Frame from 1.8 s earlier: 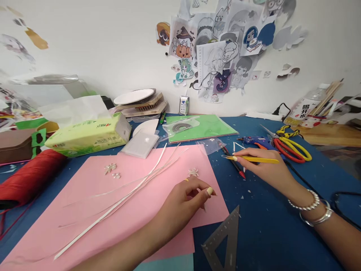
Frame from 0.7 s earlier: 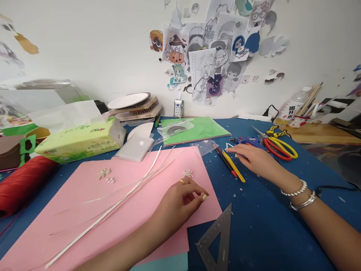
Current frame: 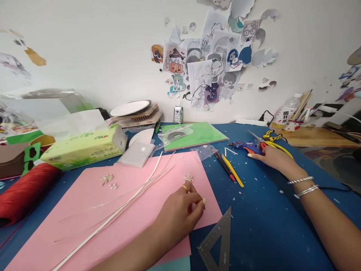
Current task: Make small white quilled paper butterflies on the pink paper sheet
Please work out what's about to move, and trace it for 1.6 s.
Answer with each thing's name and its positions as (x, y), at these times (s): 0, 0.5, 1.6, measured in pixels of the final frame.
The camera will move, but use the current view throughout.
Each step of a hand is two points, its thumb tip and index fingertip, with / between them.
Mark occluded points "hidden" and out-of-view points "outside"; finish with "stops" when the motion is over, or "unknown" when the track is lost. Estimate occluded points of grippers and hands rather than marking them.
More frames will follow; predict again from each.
blue hot glue gun: (253, 148) hidden (260, 134)
left hand: (203, 200)/(204, 213) (197, 204)/(210, 205) (199, 209)/(208, 211)

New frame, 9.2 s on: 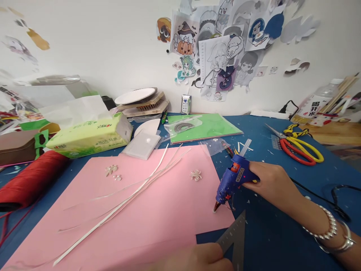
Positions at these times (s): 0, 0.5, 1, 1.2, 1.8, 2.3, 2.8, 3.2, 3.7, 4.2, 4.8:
blue hot glue gun: (235, 176) (235, 177) (235, 177) (236, 175) (249, 173) (249, 173) (249, 173) (249, 172) stops
small white pearl bead: (214, 212) (214, 212) (214, 212) (214, 208) (212, 199) stops
right hand: (246, 175)/(246, 175) (246, 176)/(244, 173) (246, 175)/(245, 173) (246, 174)/(246, 172) (253, 168)/(259, 173) (251, 171)/(257, 172) (252, 170)/(255, 172) (253, 170)/(258, 172) (252, 169)/(259, 173) (251, 171)/(263, 176) (247, 171)/(260, 174)

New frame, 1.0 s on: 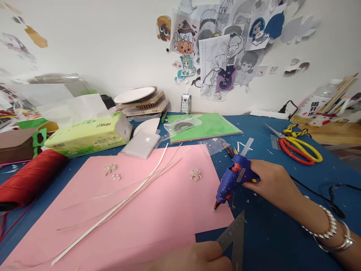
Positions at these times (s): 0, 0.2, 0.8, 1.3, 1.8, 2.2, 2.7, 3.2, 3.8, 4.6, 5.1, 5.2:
blue hot glue gun: (235, 176) (236, 175) (251, 174) (250, 174) (250, 174) (251, 173) (252, 172) (253, 171) (251, 171) (249, 172) (252, 170) (253, 169)
small white pearl bead: (214, 209) (213, 206) (211, 198) stops
left hand: outside (218, 226)/(209, 229) (214, 209)/(211, 203) (214, 204)/(209, 202) (212, 200)/(210, 201) stops
right hand: (246, 174)/(244, 172) (245, 173)/(245, 172) (253, 167)/(258, 172) (251, 170)/(256, 171) (252, 169)/(255, 171) (253, 169)/(257, 172) (252, 168)/(259, 172) (251, 170)/(263, 175) (247, 171)/(259, 173) (246, 174)/(261, 175) (247, 172)/(267, 178) (248, 171)/(267, 177)

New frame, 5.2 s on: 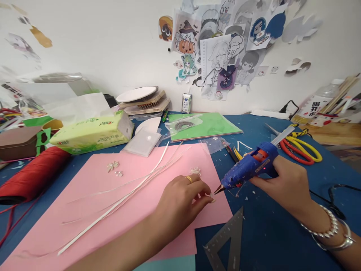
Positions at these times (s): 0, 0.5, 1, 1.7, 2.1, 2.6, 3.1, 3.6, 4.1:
blue hot glue gun: (250, 165) (263, 152) (278, 132) (274, 141) (274, 147) stops
small white pearl bead: (212, 195) (210, 195) (209, 194) (210, 196) (212, 195) (220, 213) (222, 210) (220, 202) (215, 192)
left hand: (211, 196)/(210, 197) (210, 195)/(209, 196) (209, 194)/(209, 196) (210, 196)/(210, 198) (210, 196)/(210, 198) (227, 222)/(225, 220) (226, 214)/(231, 213) (219, 204)/(230, 196) (209, 192)/(218, 186)
right hand: (246, 169)/(266, 175) (255, 158)/(278, 164) (264, 142)/(285, 146) (262, 145)/(272, 142) (273, 136)/(280, 124) (226, 188)/(225, 207) (236, 203)/(218, 212) (231, 203)/(216, 202) (227, 186)/(216, 195)

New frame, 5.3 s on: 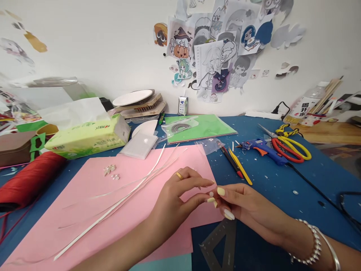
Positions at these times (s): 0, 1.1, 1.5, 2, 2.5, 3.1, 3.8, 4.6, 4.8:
small white pearl bead: (212, 194) hidden hidden hidden (225, 213) (233, 210) (223, 194) (216, 183) (215, 184)
white quilled paper butterfly: (192, 172) (192, 172) (192, 172) (192, 172) (192, 172) (192, 172) (192, 172) (192, 174) (197, 182)
left hand: (210, 196)/(215, 186) (215, 203)/(216, 179) (199, 185)/(219, 186) (197, 183)/(226, 196) (200, 184)/(227, 201) (200, 184)/(227, 199) (187, 165)/(197, 165) (195, 179)/(195, 170) (202, 186)/(203, 180)
right hand: (218, 190)/(215, 205) (224, 177)/(221, 186) (223, 213)/(219, 193) (224, 223)/(225, 204) (227, 216)/(225, 213) (234, 210)/(234, 209) (274, 136)/(276, 132) (218, 184)/(217, 183) (216, 186)/(216, 186)

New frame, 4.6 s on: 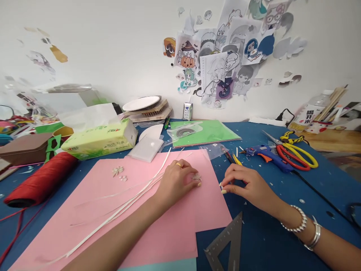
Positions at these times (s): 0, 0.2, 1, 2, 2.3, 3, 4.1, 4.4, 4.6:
small white pearl bead: (221, 187) (220, 189) (214, 204) (213, 205) (213, 206) (214, 209) stops
white quilled paper butterfly: (197, 178) (201, 187) (213, 210) stops
left hand: (200, 183)/(200, 174) (207, 191)/(208, 184) (218, 214)/(217, 207) (219, 217)/(217, 208) (219, 217)/(217, 208) (218, 216)/(217, 206) (218, 216)/(219, 208) (218, 216)/(218, 207) (218, 218)/(216, 208)
right hand: (222, 188)/(222, 188) (221, 191)/(221, 191) (218, 206)/(215, 207) (217, 206)/(213, 208) (219, 205)/(215, 209) (227, 202)/(216, 201) (237, 221)/(215, 214) (237, 218)/(217, 216) (236, 210)/(214, 204)

